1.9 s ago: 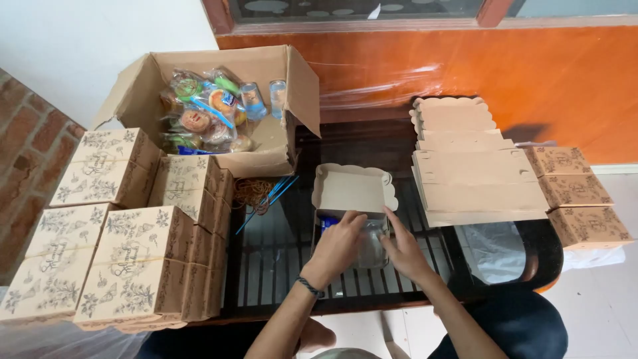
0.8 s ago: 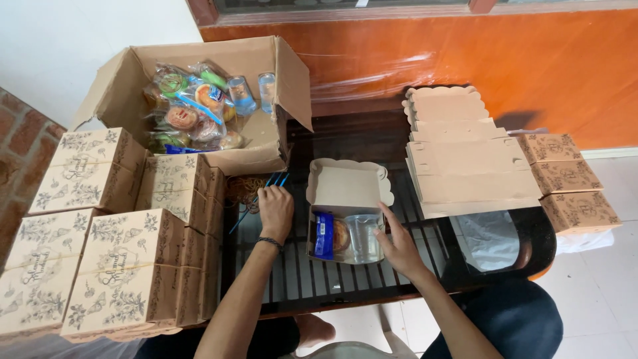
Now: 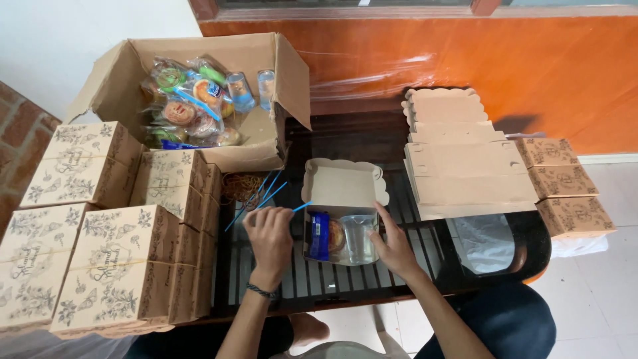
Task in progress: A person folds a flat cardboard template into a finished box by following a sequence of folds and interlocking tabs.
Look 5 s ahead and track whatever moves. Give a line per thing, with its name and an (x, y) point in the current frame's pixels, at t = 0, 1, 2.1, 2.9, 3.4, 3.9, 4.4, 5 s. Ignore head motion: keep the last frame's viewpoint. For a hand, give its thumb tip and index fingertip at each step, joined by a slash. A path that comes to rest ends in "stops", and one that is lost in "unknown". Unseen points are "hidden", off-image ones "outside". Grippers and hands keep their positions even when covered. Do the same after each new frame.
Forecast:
floral printed kraft snack box: (344, 217) (344, 217) (344, 226) (346, 238) (346, 242) (345, 239) (343, 234) (343, 228)
blue drinking straw: (297, 209) hidden (336, 239) (336, 239) hidden hidden hidden hidden
left hand: (291, 213)/(293, 215) (336, 229)/(337, 227) (299, 213)/(308, 207) (306, 240)/(308, 211) (319, 291)/(302, 217) (320, 276)/(309, 214) (328, 265)/(309, 209) (323, 254)/(312, 210)
right hand: (369, 232)/(373, 201) (367, 229)/(375, 197) (382, 210)/(381, 204) (384, 240)/(378, 215) (373, 277)/(381, 206) (371, 267)/(373, 207) (374, 260)/(367, 210) (373, 252)/(366, 218)

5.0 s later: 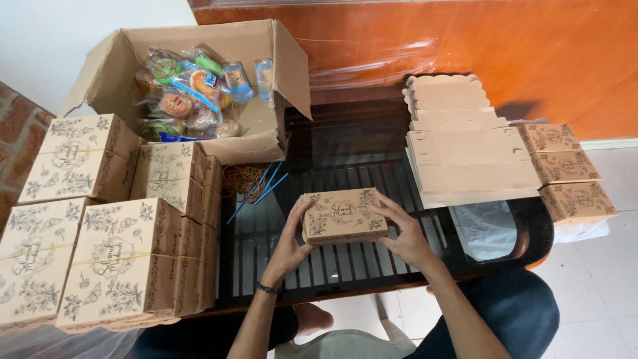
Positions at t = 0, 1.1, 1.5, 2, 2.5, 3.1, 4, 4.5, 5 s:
rubber band: hidden hidden hidden hidden hidden hidden hidden (243, 187) (327, 209)
left hand: (324, 243)/(313, 199) (334, 251)/(312, 199) (318, 232)/(300, 200) (323, 233)/(311, 202) (322, 236)/(303, 206) (259, 194)/(259, 190) (252, 193)/(246, 180) (247, 180)/(250, 184) (332, 201)/(332, 199)
right hand: (375, 240)/(367, 207) (376, 230)/(377, 205) (355, 233)/(357, 206) (358, 237)/(367, 208) (362, 232)/(367, 204) (379, 223)/(387, 196) (377, 225)/(385, 198) (375, 224)/(383, 199) (373, 224)/(391, 197)

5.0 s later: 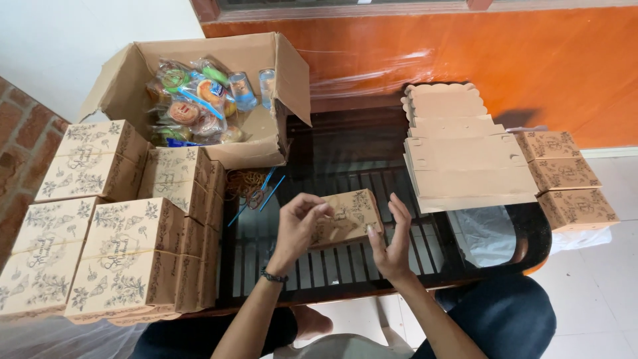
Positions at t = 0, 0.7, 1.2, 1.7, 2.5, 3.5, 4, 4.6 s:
floral printed kraft snack box: (344, 218) (344, 218) (344, 218) (340, 220) (335, 233) (337, 234) (340, 241) (340, 241)
rubber band: (326, 212) (376, 223) (373, 195) (372, 202) (366, 211) (356, 214) (350, 221) (344, 224)
left hand: (331, 205)/(331, 203) (356, 211)/(365, 212) (343, 189)/(347, 186) (348, 188)/(352, 192) (350, 201)/(353, 210) (341, 208)/(359, 204) (331, 212)/(344, 208) (324, 214)/(326, 213)
right hand: (371, 228)/(389, 202) (390, 226)/(379, 226) (385, 254)/(394, 212) (366, 260)/(388, 216) (357, 260)/(386, 209) (358, 253)/(373, 202) (361, 245)/(361, 206) (365, 217)/(363, 231)

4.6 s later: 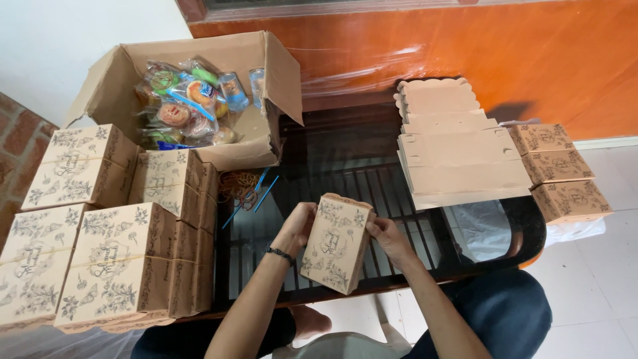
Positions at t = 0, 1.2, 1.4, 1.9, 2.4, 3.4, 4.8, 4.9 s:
rubber band: (340, 224) (343, 239) (343, 238) (345, 237) (345, 237) (346, 246) (342, 233) (343, 233)
left hand: (319, 215)/(322, 214) (317, 242)/(305, 211) (319, 241)/(315, 210) (317, 241)/(320, 221) (313, 238)/(318, 222) (316, 240)/(321, 244) (315, 246)/(318, 235) (317, 245)/(319, 237)
right hand: (360, 218)/(359, 231) (369, 235)/(366, 207) (372, 233)/(364, 210) (377, 232)/(368, 212) (381, 230)/(370, 215) (376, 234)/(373, 237) (372, 229)/(367, 229) (371, 231)/(365, 226)

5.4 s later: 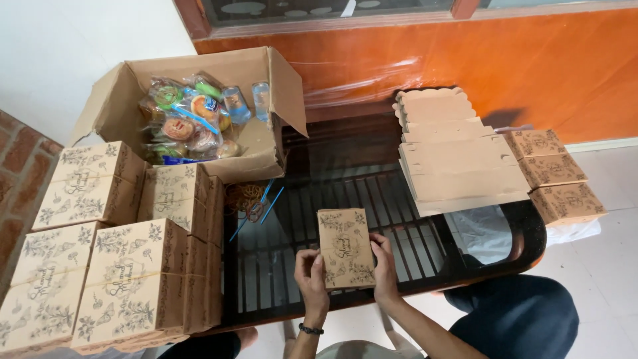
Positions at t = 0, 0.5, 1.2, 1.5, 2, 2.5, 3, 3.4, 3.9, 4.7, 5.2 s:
floral printed kraft snack box: (346, 248) (341, 257) (322, 225) (231, 162) (160, 168) (145, 173) (143, 180) stops
rubber band: (345, 245) (342, 252) (310, 219) (232, 153) (156, 163) (143, 173) stops
left hand: (319, 256)/(320, 257) (318, 253)/(322, 237) (298, 260)/(303, 263) (311, 258)/(319, 262) (311, 262)/(313, 272) (317, 266)/(325, 273) (320, 258)/(327, 260) (311, 252)/(317, 251) (317, 251)/(323, 250) stops
right hand: (375, 244)/(366, 239) (359, 243)/(362, 242) (344, 207)/(326, 211) (252, 143)/(256, 137) (171, 144)/(204, 135) (163, 148)/(181, 153) (269, 189)/(278, 163) (420, 207)/(442, 185) (415, 199)/(441, 181) (421, 192)/(435, 182) (420, 196)/(436, 182)

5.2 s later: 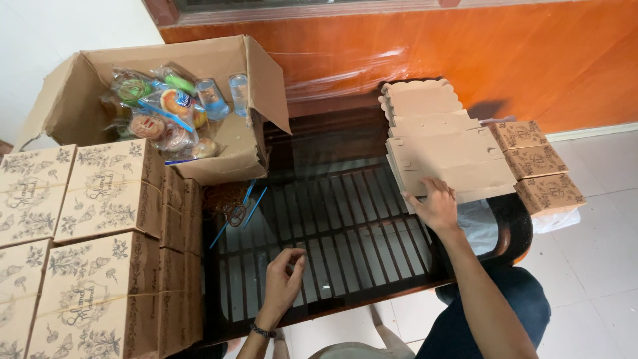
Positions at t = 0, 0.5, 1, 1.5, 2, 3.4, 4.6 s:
flat cardboard box template: (443, 146) (442, 146) (443, 144) (444, 146) (441, 141) (379, 154) (322, 199)
left hand: (302, 257)/(307, 255) (303, 258)/(307, 256) (306, 258)/(308, 256) (309, 258)/(310, 252) (308, 260)/(308, 253) (304, 256)/(307, 251) (289, 262)/(286, 247)
right hand: (404, 195)/(419, 180) (410, 191)/(418, 181) (401, 194)/(420, 179) (414, 188)/(417, 189) (430, 187)/(439, 167) (373, 196)/(362, 191) (385, 244)/(392, 233)

